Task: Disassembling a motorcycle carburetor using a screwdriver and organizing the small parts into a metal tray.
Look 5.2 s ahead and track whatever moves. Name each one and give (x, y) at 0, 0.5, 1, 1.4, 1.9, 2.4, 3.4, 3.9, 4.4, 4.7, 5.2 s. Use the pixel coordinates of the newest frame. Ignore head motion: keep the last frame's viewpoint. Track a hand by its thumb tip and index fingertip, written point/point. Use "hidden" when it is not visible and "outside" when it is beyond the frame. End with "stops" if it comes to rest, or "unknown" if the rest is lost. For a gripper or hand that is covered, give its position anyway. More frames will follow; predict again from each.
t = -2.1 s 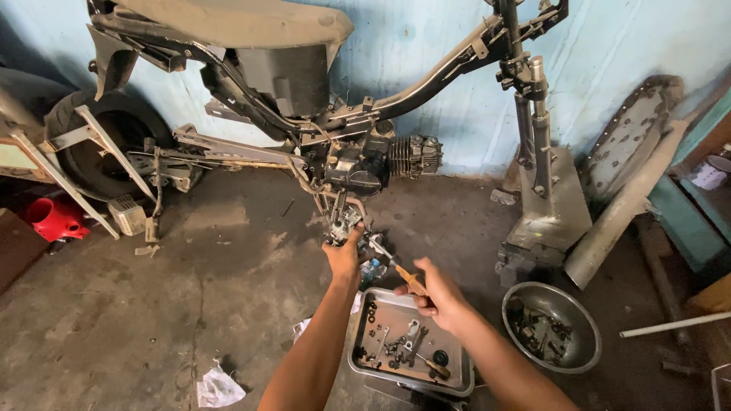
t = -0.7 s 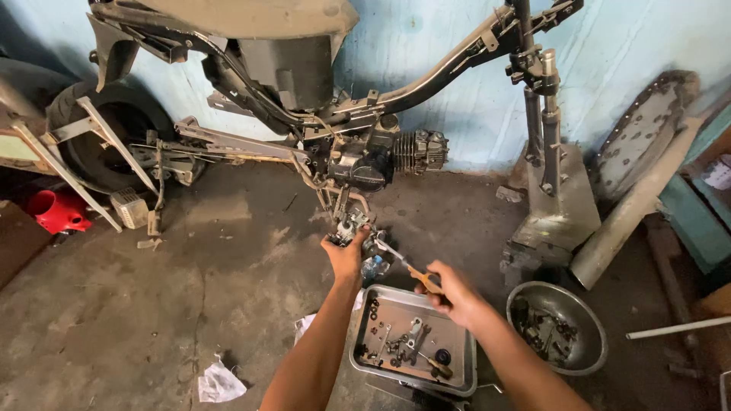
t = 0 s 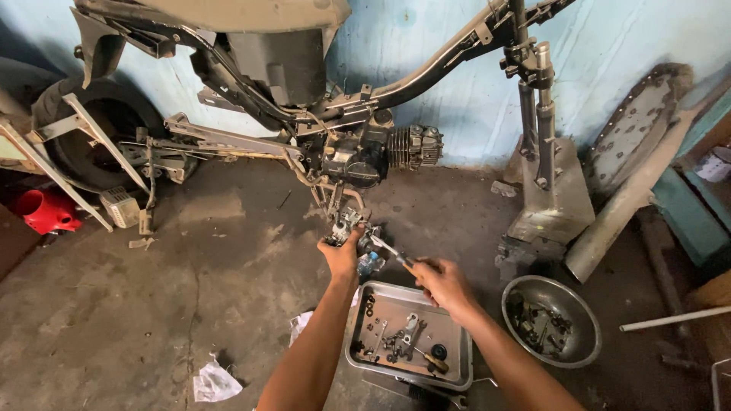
metal carburetor: (348, 226) (351, 229) (351, 230) (351, 233) (353, 234) (354, 234) (353, 236) stops
left hand: (358, 225)/(332, 236) (359, 227)/(333, 238) (361, 227)/(334, 238) (363, 229)/(333, 241) (363, 232)/(336, 242) (363, 234)/(336, 244) (362, 234)/(336, 244) (363, 235)/(336, 244) (362, 236)/(336, 245) stops
right hand: (416, 269)/(417, 268) (420, 270)/(416, 277) (420, 265)/(418, 290) (427, 261)/(418, 278) (414, 266)/(416, 274) (415, 266)/(420, 263) (410, 278)/(412, 258) (414, 285)/(412, 264) (416, 286)/(411, 262) (411, 274)/(412, 291) (412, 281)/(413, 276)

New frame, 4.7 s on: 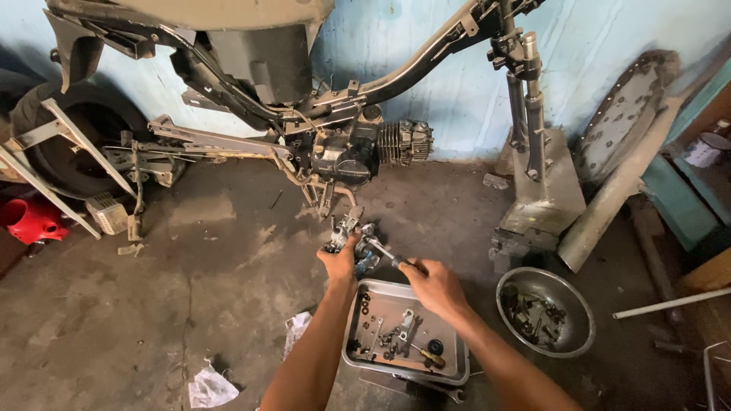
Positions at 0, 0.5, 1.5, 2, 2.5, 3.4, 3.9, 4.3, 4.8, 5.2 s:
metal carburetor: (348, 237) (349, 238) (352, 241) (352, 240) (351, 241) (354, 244) (369, 243) (354, 242) stops
large orange-handled screwdriver: (396, 260) (399, 263) (402, 264) (400, 264) (401, 265) (407, 264) (408, 257) (401, 264) (393, 278) (397, 278)
left hand: (356, 233)/(330, 245) (355, 238)/(329, 247) (360, 237)/(334, 248) (360, 238)/(333, 250) (360, 239)/(333, 251) (362, 239)/(336, 251) (381, 235)/(354, 247) (363, 232)/(339, 249) (355, 234)/(331, 252) (358, 234)/(330, 251)
right hand: (405, 271)/(407, 287) (407, 277)/(407, 273) (409, 284)/(411, 272) (412, 285)/(405, 265) (410, 288)/(404, 261) (415, 286)/(414, 267) (407, 273)/(413, 269) (401, 280)/(407, 271) (399, 290)/(404, 294) (404, 281)/(405, 274)

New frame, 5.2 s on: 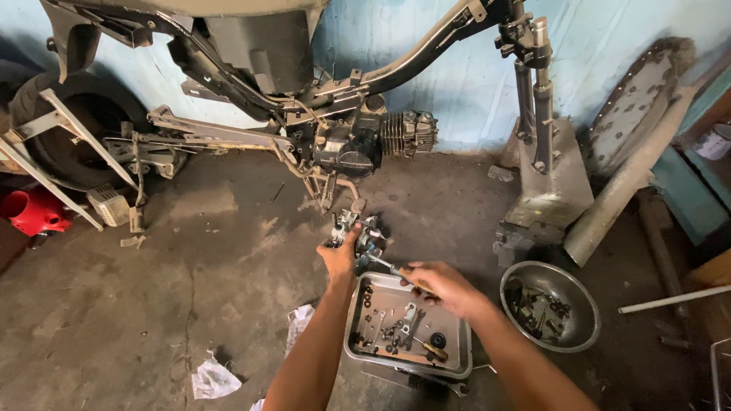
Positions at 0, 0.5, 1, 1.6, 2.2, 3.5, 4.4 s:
right hand: (406, 274)/(407, 267) (394, 283)/(394, 267) (406, 287)/(399, 267) (403, 286)/(401, 263) (398, 281)/(404, 274) (402, 281)/(406, 288) (406, 294)/(403, 271)

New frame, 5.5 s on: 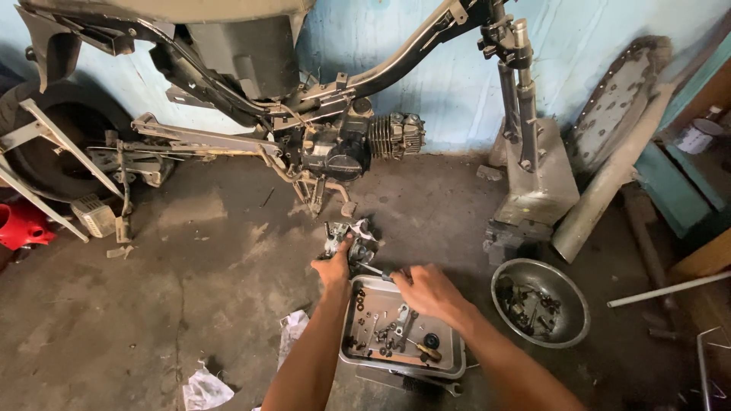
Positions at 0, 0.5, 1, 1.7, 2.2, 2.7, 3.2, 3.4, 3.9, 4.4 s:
right hand: (394, 285)/(402, 290) (396, 279)/(407, 291) (397, 286)/(396, 281) (403, 290)/(394, 270) (403, 289)/(397, 270) (400, 293)/(397, 271) (402, 293)/(396, 269) (401, 291)/(407, 290) (399, 292)/(401, 277) (400, 287)/(402, 278)

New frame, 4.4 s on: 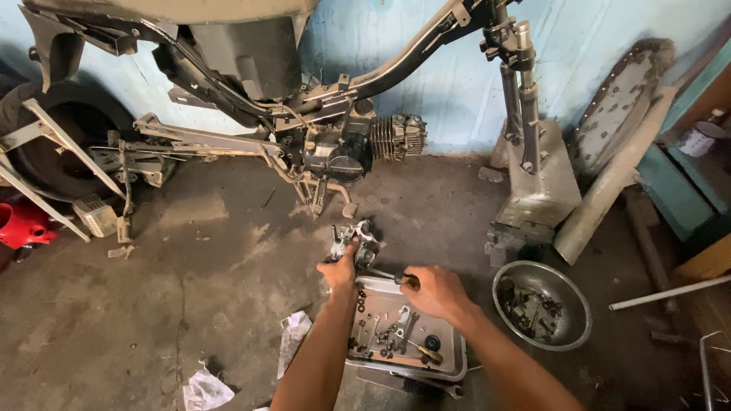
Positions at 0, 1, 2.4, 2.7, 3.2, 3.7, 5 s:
metal carburetor: (353, 247) (376, 241) (394, 260) (392, 262) (389, 264) (388, 259) (382, 258)
large orange-handled screwdriver: (396, 277) (403, 250) (429, 264) (422, 258) (424, 252) (420, 246) (422, 259)
left hand: (356, 241)/(332, 260) (399, 233)/(371, 242) (402, 247)/(380, 251) (391, 245)/(384, 255) (372, 245)/(379, 261) (376, 236)/(383, 249) (364, 236)/(374, 251)
right hand: (402, 288)/(405, 279) (388, 264)/(400, 268) (413, 261)/(417, 276) (400, 256)/(415, 271) (407, 246)/(412, 265) (400, 243)/(407, 252) (418, 238)/(408, 255)

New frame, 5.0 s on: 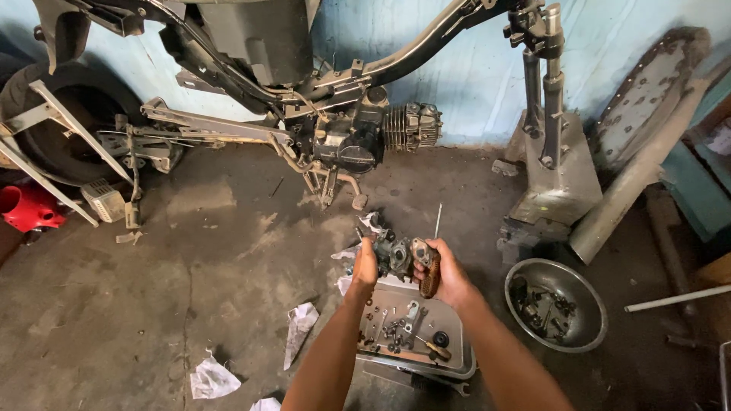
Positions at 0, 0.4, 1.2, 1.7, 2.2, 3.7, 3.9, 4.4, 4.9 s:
metal carburetor: (392, 256) (387, 255) (384, 256) (374, 265) (371, 278) (390, 287) (393, 283) (410, 272) (410, 269)
large orange-handled screwdriver: (433, 259) (432, 259) (441, 272) (434, 309) (429, 310) hidden hidden (446, 348) (446, 348)
oval carburetor flange spacer: (420, 251) (419, 247) (423, 259) (420, 285) (417, 304) (405, 315) stops
left hand: (373, 233)/(383, 248) (373, 225)/(388, 244) (373, 239)/(368, 251) (372, 265)/(377, 254) (380, 273)/(361, 280) (406, 288)/(380, 289) (409, 286)/(385, 286) (422, 272)/(403, 272) (398, 265)/(392, 273)
right hand: (429, 237)/(419, 255) (429, 238)/(417, 255) (426, 266)/(429, 281) (428, 320)/(432, 328) (422, 317)/(433, 320) (404, 305)/(402, 287) (389, 308)/(403, 281) (403, 289)/(421, 270) (381, 273)/(401, 265)

